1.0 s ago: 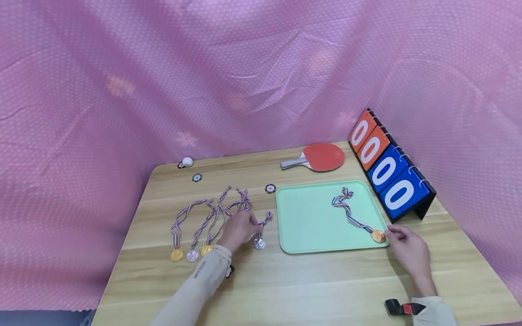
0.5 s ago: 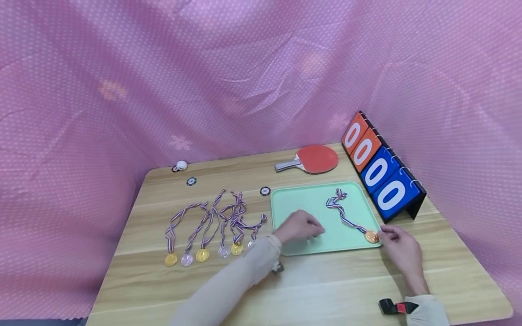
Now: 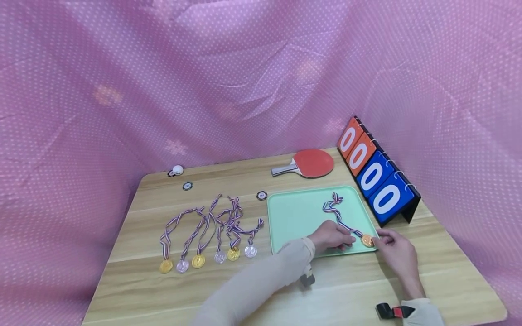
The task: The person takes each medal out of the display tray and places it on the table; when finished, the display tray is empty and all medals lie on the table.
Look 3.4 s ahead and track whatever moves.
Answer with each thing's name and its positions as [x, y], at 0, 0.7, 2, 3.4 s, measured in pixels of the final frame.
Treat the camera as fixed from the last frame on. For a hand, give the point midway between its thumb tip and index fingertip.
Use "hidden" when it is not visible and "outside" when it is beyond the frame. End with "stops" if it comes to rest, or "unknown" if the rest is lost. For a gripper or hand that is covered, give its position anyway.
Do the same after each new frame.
bronze medal with striped ribbon: [367, 240] [367, 242] [292, 194] [262, 240]
left hand: [350, 240] [362, 238] [284, 184] [257, 231]

